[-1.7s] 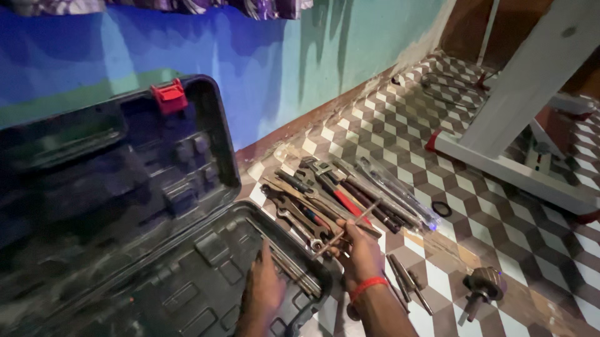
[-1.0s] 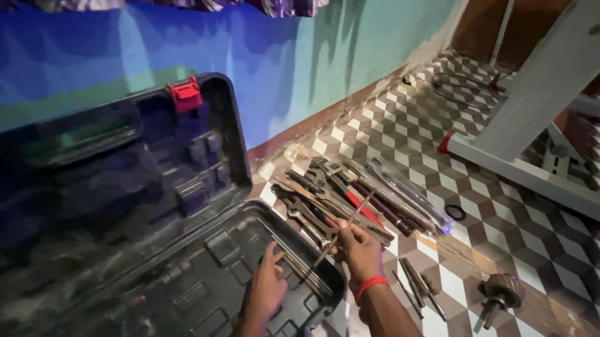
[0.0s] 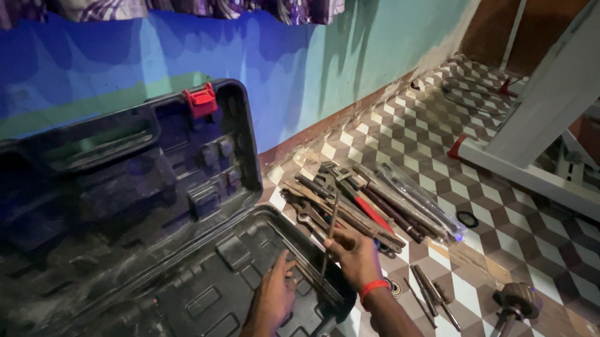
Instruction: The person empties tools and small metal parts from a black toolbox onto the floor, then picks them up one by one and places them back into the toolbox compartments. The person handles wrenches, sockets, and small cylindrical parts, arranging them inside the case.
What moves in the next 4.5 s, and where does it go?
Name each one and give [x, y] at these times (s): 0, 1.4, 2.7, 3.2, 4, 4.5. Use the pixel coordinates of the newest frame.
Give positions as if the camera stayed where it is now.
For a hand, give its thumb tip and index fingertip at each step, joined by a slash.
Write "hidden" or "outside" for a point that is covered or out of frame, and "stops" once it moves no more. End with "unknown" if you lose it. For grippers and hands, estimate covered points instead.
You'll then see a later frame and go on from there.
long steel drill bit: [331, 234] [307, 248] [296, 265] [305, 270] stops
left hand: [294, 283]/[284, 249] [308, 294]/[296, 265] [290, 298]/[301, 274] [310, 310]/[317, 287] [283, 284]/[302, 251] [283, 98]/[288, 106]
right hand: [326, 242]/[326, 233] [312, 268]/[309, 255] [318, 276]/[318, 277] [332, 292]/[334, 257] [340, 261]/[339, 240] [592, 16]/[474, 95]

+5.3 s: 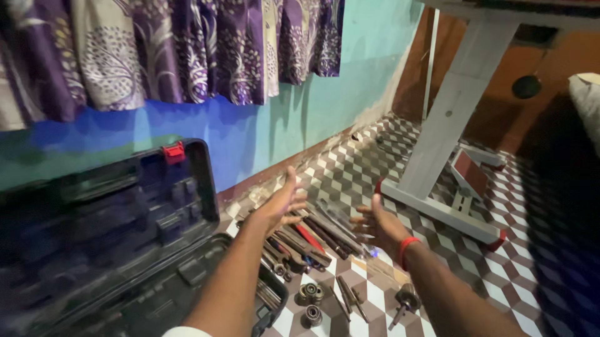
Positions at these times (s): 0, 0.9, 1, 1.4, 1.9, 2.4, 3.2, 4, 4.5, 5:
thin dark metal rod: [339, 302] [339, 302] [339, 302] [339, 302] hidden hidden [302, 217] [202, 223] [191, 233] [193, 232]
short thin drill bit: hidden hidden hidden hidden hidden hidden hidden [254, 214] [242, 224] [248, 225]
left hand: [290, 169]/[303, 183] [305, 224]/[322, 238] [304, 225]/[318, 240] [300, 222]/[315, 237] [299, 225]/[311, 240] [300, 227]/[310, 242] [306, 226]/[303, 232] [206, 226]/[203, 233] [196, 230]/[190, 238] [196, 225]/[190, 234]
right hand: [377, 196]/[359, 210] [347, 289]/[343, 285] [346, 290]/[344, 285] [340, 296]/[342, 285] [331, 296]/[337, 299] [347, 299]/[345, 296] [308, 216]/[307, 213] [259, 216]/[254, 199] [245, 222]/[249, 221] [254, 222]/[255, 221]

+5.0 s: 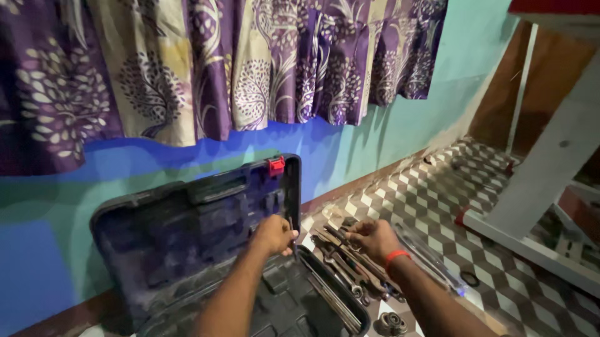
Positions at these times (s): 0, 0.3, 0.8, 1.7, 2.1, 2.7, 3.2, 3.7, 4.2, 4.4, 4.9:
thin dark metal rod: [293, 239] [304, 244] [317, 265] [316, 272] hidden hidden hidden hidden hidden hidden hidden
short thin drill bit: [345, 240] [340, 246] [341, 253] [330, 259] [331, 258] [328, 259] [324, 259] [324, 255] [320, 257] [318, 259] [319, 271]
left hand: [296, 233]/[290, 240] [304, 233]/[300, 242] [315, 252]/[309, 257] [315, 268]/[303, 258] [315, 267]/[301, 249] [315, 271]/[309, 256] [318, 276]/[316, 270] [308, 279]/[310, 265] [305, 281]/[308, 252] stops
right hand: [351, 237]/[351, 236] [348, 244]/[347, 244] [350, 249]/[351, 242] [343, 250]/[347, 244] [343, 251]/[346, 244] [340, 250]/[343, 244] [336, 248]/[340, 242] [338, 246]/[339, 243] [326, 256]/[328, 256] [326, 259]/[327, 258] [326, 277]/[318, 270]

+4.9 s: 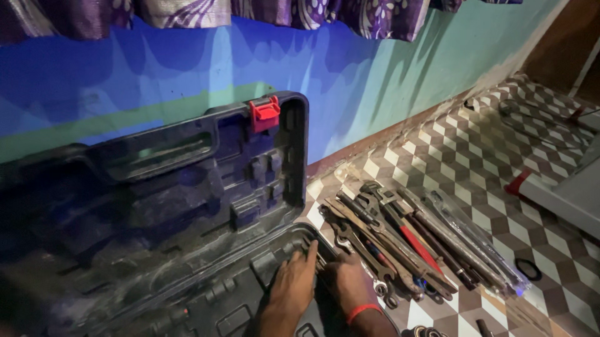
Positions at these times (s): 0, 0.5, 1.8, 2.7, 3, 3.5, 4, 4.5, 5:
thick short metal punch: [484, 329] [484, 329] [484, 329] [484, 329] [484, 329] [484, 329] [484, 329] [478, 331] [481, 301]
left hand: [303, 283]/[310, 241] [313, 265]/[328, 237] [361, 282]/[401, 261] [460, 326]/[493, 307] [469, 321]/[497, 312] outside/[512, 328] outside/[492, 331] [446, 333]/[473, 318] [478, 317]/[471, 268]
right hand: [334, 276]/[324, 266] [359, 264]/[353, 254] outside/[566, 319] outside outside outside outside outside/[487, 333] [476, 310]/[479, 322]

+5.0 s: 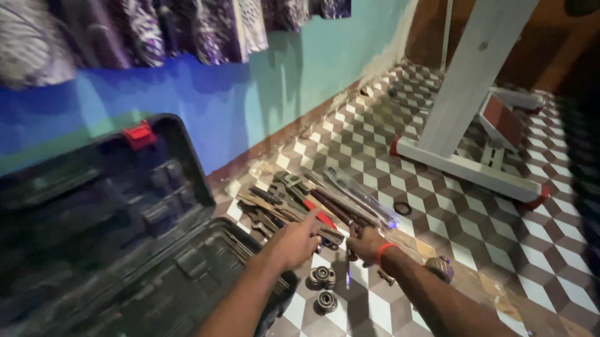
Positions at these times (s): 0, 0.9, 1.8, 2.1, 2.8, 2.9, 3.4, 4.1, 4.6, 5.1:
thick short metal punch: [354, 234] [212, 215] [239, 212] [249, 211] [264, 219] [277, 227] [238, 260] outside outside outside
slender shiny metal bit: [349, 266] [138, 239] [106, 250] [135, 246] [161, 251] [165, 255] [100, 289] outside [19, 324] outside
left hand: [319, 238]/[316, 208] [142, 224]/[146, 224] [116, 238]/[112, 240] [141, 239]/[140, 235] [168, 248]/[167, 243] [172, 248]/[171, 241] [105, 279]/[105, 269] outside [23, 313]/[21, 311] [19, 323]/[16, 321]
right hand: [345, 240]/[350, 249] [198, 227]/[201, 229] [230, 228]/[239, 205] [241, 225]/[248, 212] [256, 230]/[267, 204] [259, 238]/[270, 216] [223, 268]/[231, 264] outside/[87, 336] outside outside

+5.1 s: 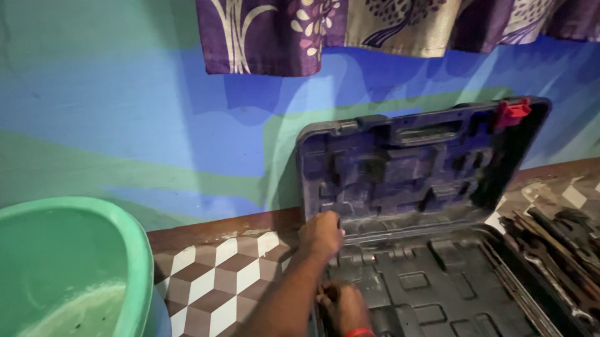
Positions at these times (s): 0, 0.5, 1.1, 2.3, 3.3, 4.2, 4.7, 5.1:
slender shiny metal bit: [338, 240] [335, 252] [333, 271] hidden [341, 285] [502, 244] [503, 238] [518, 251]
left hand: [343, 231]/[336, 228] [336, 248]/[326, 242] [332, 260]/[323, 253] [327, 266]/[325, 262] [334, 270]/[327, 264] [463, 262]/[460, 262] [449, 256]/[452, 256] [479, 237]/[471, 235]
right hand: [320, 298]/[325, 287] [350, 283]/[351, 275] [346, 281]/[344, 275] [339, 292]/[337, 282] [332, 294]/[344, 288] [514, 273]/[510, 273] [493, 261]/[494, 264] [537, 258]/[532, 262]

